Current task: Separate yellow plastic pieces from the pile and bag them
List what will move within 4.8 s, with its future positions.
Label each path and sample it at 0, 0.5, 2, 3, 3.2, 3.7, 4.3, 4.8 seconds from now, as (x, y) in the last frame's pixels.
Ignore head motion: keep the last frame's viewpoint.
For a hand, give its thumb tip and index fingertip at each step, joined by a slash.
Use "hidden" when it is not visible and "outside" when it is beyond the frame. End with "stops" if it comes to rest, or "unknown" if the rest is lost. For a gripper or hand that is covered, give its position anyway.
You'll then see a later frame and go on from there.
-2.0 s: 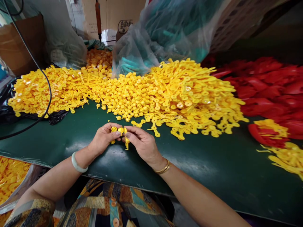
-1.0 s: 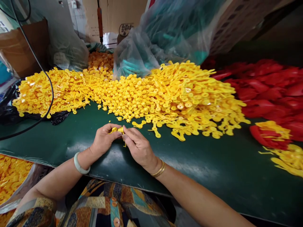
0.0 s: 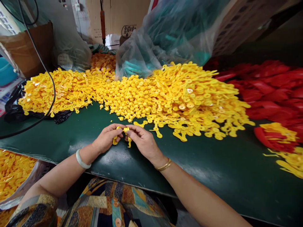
yellow plastic long link: (157, 130) (157, 130) (152, 133) (131, 140) (133, 142) (138, 138) (137, 139) (135, 137)
yellow plastic connector peg: hidden hidden hidden hidden hidden (122, 118) (126, 129) (129, 131)
right hand: (127, 131)/(124, 127) (125, 133)/(123, 128) (151, 134)/(154, 135) (131, 136)/(131, 138) (134, 134)/(131, 139) (133, 133)/(131, 132) stops

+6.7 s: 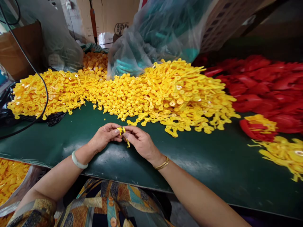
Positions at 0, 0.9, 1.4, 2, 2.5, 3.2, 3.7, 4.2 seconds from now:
yellow plastic long link: (126, 137) (124, 138) (124, 141) (123, 141) (117, 134) (120, 130) (110, 133) (113, 137)
yellow plastic connector peg: (120, 131) (121, 130) (119, 132) (117, 133) (114, 126) (119, 124) (109, 133) (111, 135)
yellow plastic pronged link: hidden hidden hidden (75, 116) (107, 125) (111, 125) (105, 126) (104, 128)
left hand: (120, 130)/(121, 128) (121, 132)/(122, 130) (96, 117)/(98, 115) (74, 120)/(76, 113) (108, 128)/(103, 118) (111, 130)/(111, 130) (103, 124)/(103, 120) (105, 124)/(105, 119)
right hand: (124, 134)/(122, 128) (123, 136)/(118, 128) (120, 133)/(118, 128) (118, 135)/(116, 131) (114, 127)/(112, 122) (121, 126)/(118, 119) (113, 137)/(107, 129) (114, 138)/(108, 131)

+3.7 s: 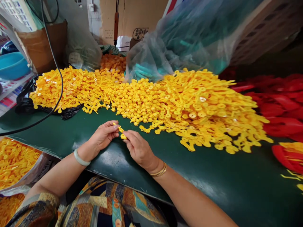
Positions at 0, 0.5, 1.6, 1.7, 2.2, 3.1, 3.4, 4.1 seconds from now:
yellow plastic long link: (124, 137) (127, 140) (129, 140) (129, 140) (127, 141) hidden hidden hidden
yellow plastic pronged link: (119, 129) (117, 130) (124, 140) (124, 140) (122, 141) hidden hidden hidden
yellow plastic long link: (146, 130) (146, 130) (146, 130) (146, 130) (146, 130) (129, 140) (133, 133) (137, 137)
left hand: (118, 127)/(118, 122) (120, 127)/(119, 121) (126, 137)/(128, 130) (126, 137)/(128, 130) (125, 137)/(128, 130) (125, 136)/(126, 134) (131, 135)/(129, 135) (114, 129)/(113, 129)
right hand: (126, 141)/(122, 132) (128, 142)/(123, 134) (128, 137)/(126, 132) (129, 135)/(127, 132) (125, 135)/(125, 133) (133, 142)/(131, 140) (141, 134)/(137, 128) (139, 134)/(135, 134)

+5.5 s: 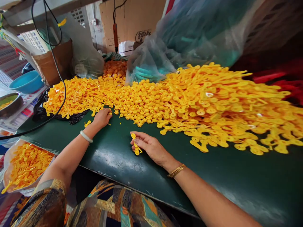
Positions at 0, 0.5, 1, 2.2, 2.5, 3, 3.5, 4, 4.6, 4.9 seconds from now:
yellow plastic long link: (135, 144) (138, 143) (136, 143) (133, 147) (135, 147) (135, 147) (134, 150) (129, 149) (133, 146) (134, 148)
yellow plastic connector peg: (110, 113) (128, 132) (129, 135) (131, 139) (131, 139) (132, 139) (132, 140) (127, 140) (132, 137) (133, 138)
yellow plastic pronged link: hidden (106, 124) (106, 124) (106, 124) (106, 124) (106, 124) (106, 124) (102, 120) (128, 143) (128, 144)
left hand: (111, 115)/(113, 113) (128, 133)/(130, 130) (129, 135)/(130, 134) (130, 140)/(133, 138) (131, 141)/(133, 138) (132, 140)/(133, 138) (131, 142)/(134, 140) (113, 127)/(113, 122) (128, 136)/(131, 135) (129, 138)/(131, 137)
right hand: (134, 140)/(131, 135) (136, 138)/(133, 131) (135, 139)/(131, 133) (134, 143)/(130, 133) (135, 141)/(129, 135) (134, 141)/(130, 135) (132, 140)/(129, 139) (127, 142)/(127, 140) (133, 140)/(131, 136) (134, 141)/(132, 137)

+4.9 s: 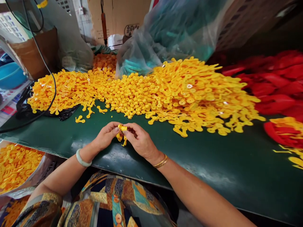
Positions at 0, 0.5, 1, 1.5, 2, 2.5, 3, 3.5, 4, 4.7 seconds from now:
yellow plastic long link: hidden hidden hidden hidden hidden (148, 120) (135, 129) (120, 133) (124, 133) (137, 133)
yellow plastic pronged link: (80, 119) (80, 119) (80, 119) (80, 119) (80, 119) (80, 119) (85, 121) (115, 135) (120, 138) (119, 133)
right hand: (125, 131)/(123, 127) (123, 131)/(121, 128) (124, 131)/(122, 127) (124, 131)/(122, 129) (123, 131)/(121, 129) (145, 123)/(144, 119) (137, 137)/(132, 134) (121, 130)/(117, 129) (128, 127)/(123, 125) (137, 133)/(139, 133)

